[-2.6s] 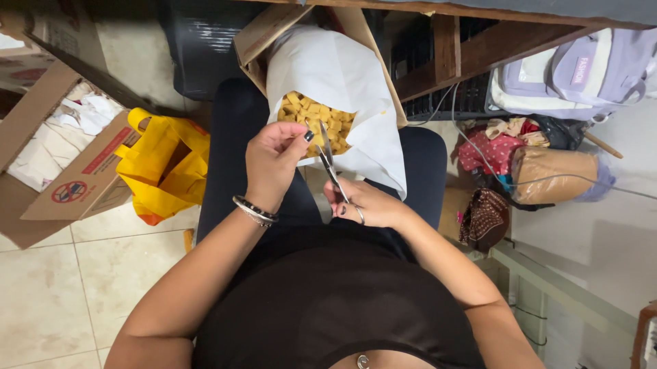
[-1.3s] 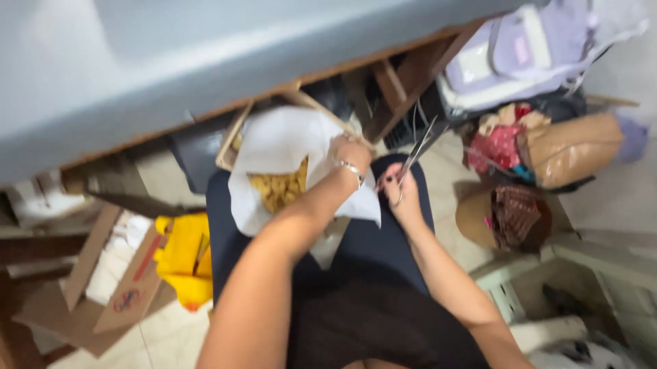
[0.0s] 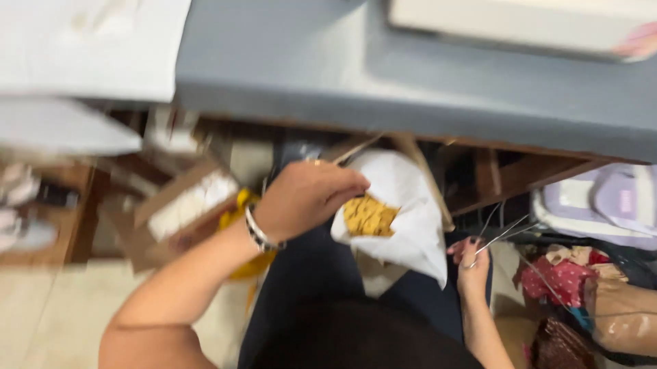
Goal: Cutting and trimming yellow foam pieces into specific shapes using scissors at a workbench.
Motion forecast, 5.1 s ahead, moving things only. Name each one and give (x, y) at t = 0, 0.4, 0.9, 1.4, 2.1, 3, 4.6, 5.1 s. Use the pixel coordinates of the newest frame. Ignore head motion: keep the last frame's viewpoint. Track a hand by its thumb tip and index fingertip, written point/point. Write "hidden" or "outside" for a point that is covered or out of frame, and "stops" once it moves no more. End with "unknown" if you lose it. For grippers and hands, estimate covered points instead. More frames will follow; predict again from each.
metal scissors: (491, 242) (475, 233) (473, 229) (472, 229) (480, 229) (468, 226) (471, 235) (457, 99)
mate cup with red straw: hidden hidden hidden outside outside (314, 269) (324, 230) outside
left hand: (358, 192)/(365, 187) (270, 264)/(269, 265) (290, 223)/(276, 230) (333, 98)/(321, 55) outside (326, 348)/(321, 219) (328, 289)/(310, 165) outside
right hand: (474, 234)/(458, 245) (460, 233)/(452, 244) (455, 234)/(452, 240) (450, 233)/(444, 241) (451, 236)/(445, 241) (445, 244)/(442, 246) (451, 240)/(449, 244) (478, 153)/(478, 116)

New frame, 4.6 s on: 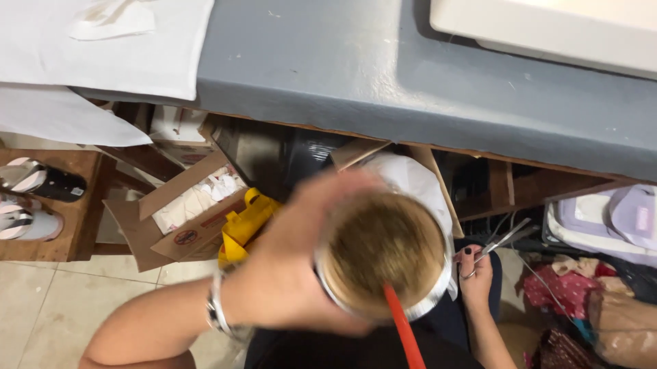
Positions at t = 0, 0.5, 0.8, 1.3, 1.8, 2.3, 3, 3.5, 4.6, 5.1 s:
metal scissors: (492, 246) (502, 113) (506, 77) (509, 75) (509, 75) hidden hidden hidden hidden hidden
mate cup with red straw: (382, 254) outside (263, 12) (263, 12) (263, 12) hidden hidden hidden hidden hidden
white paper tissue: (113, 18) (113, 18) (192, 63) (311, 130) (431, 198) (443, 213) outside outside outside outside
left hand: (379, 313)/(370, 184) outside unknown
right hand: (468, 250)/(466, 253) (518, 169)/(518, 129) (563, 96)/(545, 64) (409, 236)/(408, 211) (401, 227)/(410, 202) (446, 232)/(455, 197) outside/(530, 366) outside outside outside

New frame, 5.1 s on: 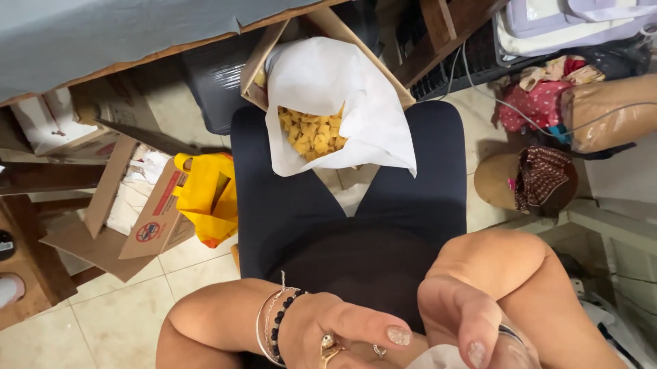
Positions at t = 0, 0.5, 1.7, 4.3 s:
white paper tissue: (438, 359) (473, 350) hidden hidden
left hand: (388, 356)/outside outside/(492, 352) (383, 361)/(407, 362) (90, 166)/(67, 164)
right hand: (450, 257)/(455, 266) (471, 258)/(462, 264) (451, 326)/(436, 318) (346, 176)/(330, 148)

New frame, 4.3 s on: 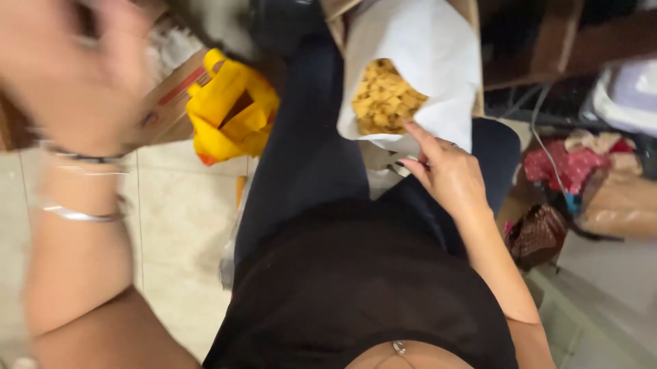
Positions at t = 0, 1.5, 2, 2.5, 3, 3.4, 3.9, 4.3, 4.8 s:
yellow tote bag: (231, 108) (195, 126) (219, 121) (211, 124) (219, 114) (234, 115) (253, 100) stops
yellow foam sheet: hidden hidden hidden hidden (218, 149) (180, 134) (271, 77) (408, 113) (429, 112)
left hand: (162, 16)/outside (244, 158)/(250, 146) (266, 116)/(263, 113) (238, 140)/(238, 131) (204, 160)/(208, 148) (171, 150)/(171, 139) (258, 105)/(246, 72) (389, 120)/(402, 70) (398, 137)/(397, 83)
right hand: (405, 161)/(407, 125) (237, 103)/(225, 74) (219, 109)/(205, 101) (221, 84)/(204, 69) (235, 100)/(210, 89) (239, 93)/(228, 75) (301, 104)/(293, 48) (431, 123)/(440, 88) (467, 124)/(465, 110)

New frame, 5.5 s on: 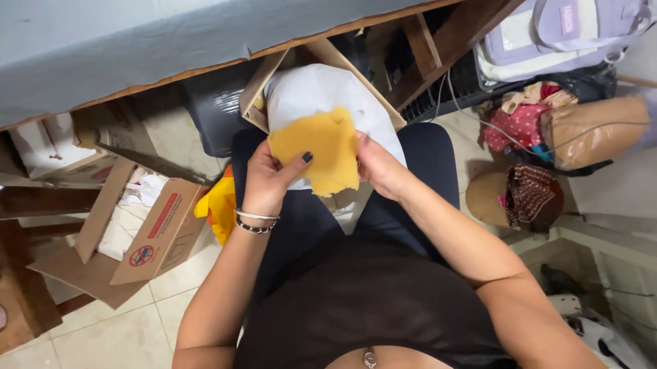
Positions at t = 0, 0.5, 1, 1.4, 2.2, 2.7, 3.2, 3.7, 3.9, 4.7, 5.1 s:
metal scissors: hidden outside hidden hidden (332, 169) (345, 171) (337, 169) (345, 176) (337, 173) (336, 168) (331, 164)
yellow foam sheet: (318, 151) (295, 153) (225, 208) (283, 194) (290, 180) (287, 177) (295, 180) (295, 180) (301, 181) (305, 179) (309, 179)
left hand: (313, 154)/(296, 141) (298, 158)/(282, 133) (227, 211)/(207, 188) (290, 195)/(280, 174) (297, 173)/(292, 160) (292, 163)/(286, 156) (300, 165)/(294, 156) (298, 169)/(291, 156) (308, 166)/(298, 151) (306, 164)/(303, 157) (312, 161)/(309, 154)
right hand: (353, 126)/(320, 127) (329, 128)/(330, 103) (382, 90)/(380, 85) (388, 137)/(393, 119) (343, 201)/(359, 191) (360, 203)/(370, 189) (344, 195)/(362, 185) (357, 208)/(373, 191) (347, 203)/(364, 186) (340, 195)/(353, 192) (336, 195)/(355, 181)

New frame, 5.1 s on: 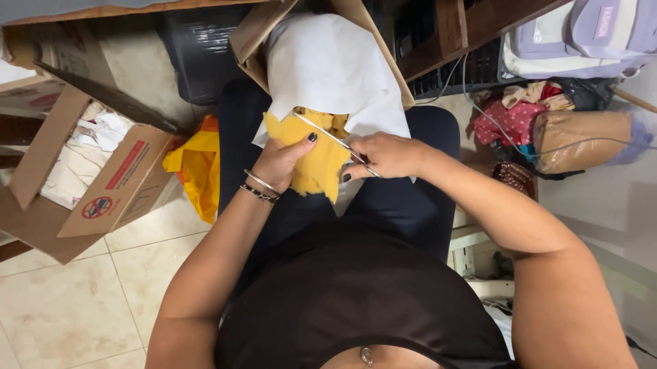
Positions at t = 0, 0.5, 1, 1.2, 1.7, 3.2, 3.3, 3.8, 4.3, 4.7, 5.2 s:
metal scissors: (339, 141) (345, 144) (352, 141) (364, 149) (345, 143) (342, 138) (349, 143) (331, 146) (363, 168) (372, 123) (367, 129)
yellow foam sheet: (311, 154) (309, 161) (311, 161) (302, 172) (295, 165) (294, 160) (292, 160) (297, 159) (291, 152) (304, 156) (305, 164)
left hand: (319, 135)/(314, 125) (323, 144)/(315, 126) (323, 144)/(317, 127) (311, 161)/(312, 146) (311, 155)/(304, 125) (306, 141)/(295, 132) (301, 142)/(292, 116) (297, 136)/(285, 118) (288, 149)/(281, 127) (340, 202)/(342, 197) (314, 189)/(277, 141)
right hand: (340, 177)/(361, 163) (354, 182)/(374, 165) (358, 177)/(382, 163) (376, 188)/(395, 169) (355, 178)/(376, 163) (354, 174)/(375, 161) (360, 181)/(378, 165) (338, 182)/(357, 168) (369, 207)/(371, 186) (342, 168)/(341, 143) (337, 174)/(338, 148)

